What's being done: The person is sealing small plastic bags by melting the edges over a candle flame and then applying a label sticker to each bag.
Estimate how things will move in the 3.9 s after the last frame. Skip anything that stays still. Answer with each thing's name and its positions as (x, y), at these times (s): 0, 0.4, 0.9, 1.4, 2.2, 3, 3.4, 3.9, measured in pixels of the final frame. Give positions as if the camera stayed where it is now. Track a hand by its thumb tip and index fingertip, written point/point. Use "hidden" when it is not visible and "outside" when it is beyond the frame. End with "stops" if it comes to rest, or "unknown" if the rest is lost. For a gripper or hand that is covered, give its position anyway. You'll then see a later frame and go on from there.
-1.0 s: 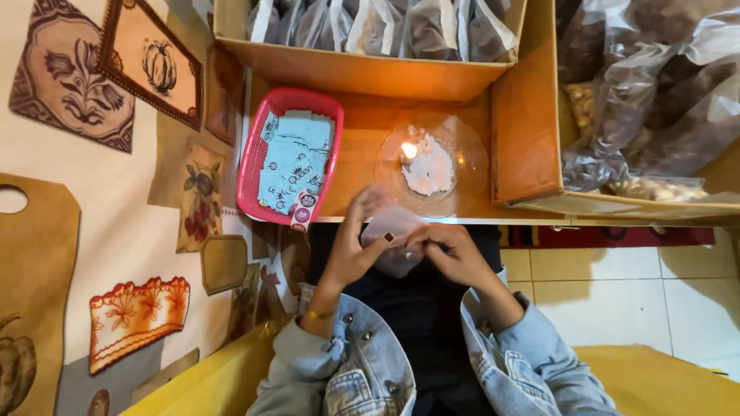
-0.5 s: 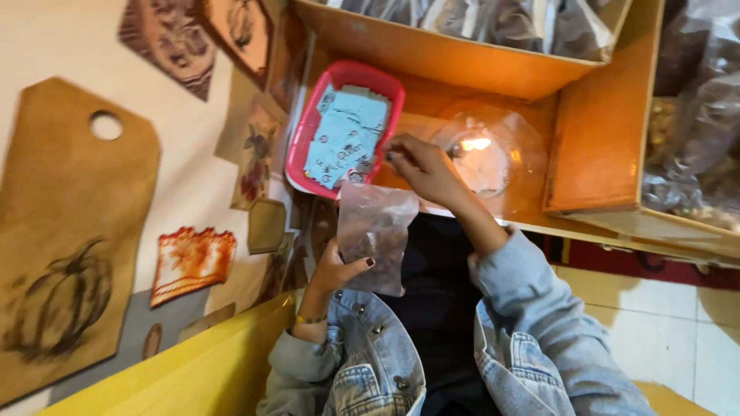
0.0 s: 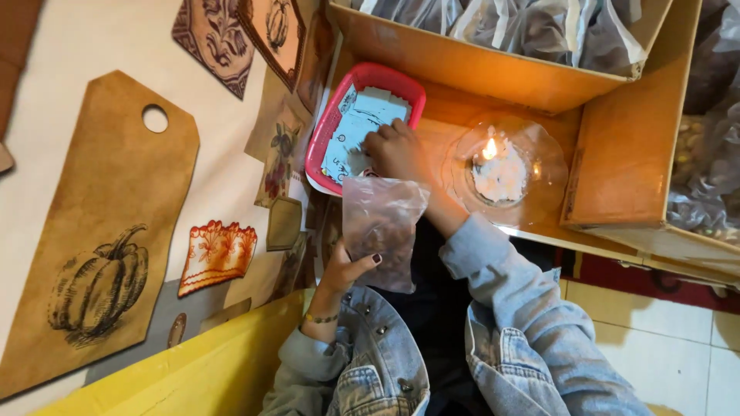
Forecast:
small clear plastic bag of brown snacks: (380, 235) (390, 232) (434, 258) (444, 260) (443, 266) (447, 268) stops
light blue Queen paper label: hidden (377, 144) (481, 195) (501, 208) (471, 248) (453, 258) (466, 260) (447, 271)
left hand: (383, 254)/(376, 225) (389, 254)/(385, 231) (432, 282)/(437, 251) (437, 286)/(444, 255) (434, 286)/(441, 248) (440, 272)/(449, 235) (444, 258)/(457, 237) (438, 249)/(453, 237)
right hand: (369, 148)/(371, 146) (383, 141)/(380, 135) (490, 208)/(489, 202) (512, 218)/(510, 216) (478, 258)/(484, 239) (469, 257)/(479, 246) (473, 256)/(477, 251) (472, 256)/(475, 262)

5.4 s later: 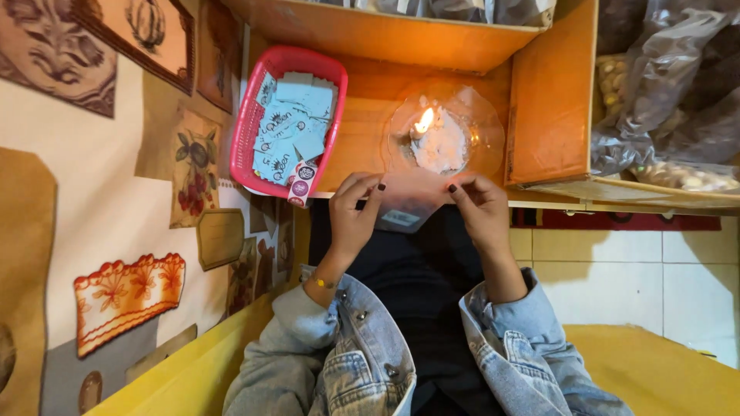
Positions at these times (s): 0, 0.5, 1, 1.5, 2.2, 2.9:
small clear plastic bag of brown snacks: (409, 203) (411, 191) (415, 181) (425, 186) (416, 179) (432, 205)
light blue Queen paper label: (400, 218) (403, 206) (412, 198) (422, 203) (415, 195) (437, 228)
left hand: (382, 184)/(385, 178) (382, 155)/(387, 158) (381, 150)/(379, 151) (387, 148)/(388, 150) (374, 145)/(373, 145) (391, 192)/(390, 193)
right hand: (449, 187)/(449, 185) (453, 161)/(452, 165) (446, 138)/(437, 146) (463, 138)/(456, 142) (449, 128)/(441, 135) (464, 168)/(458, 176)

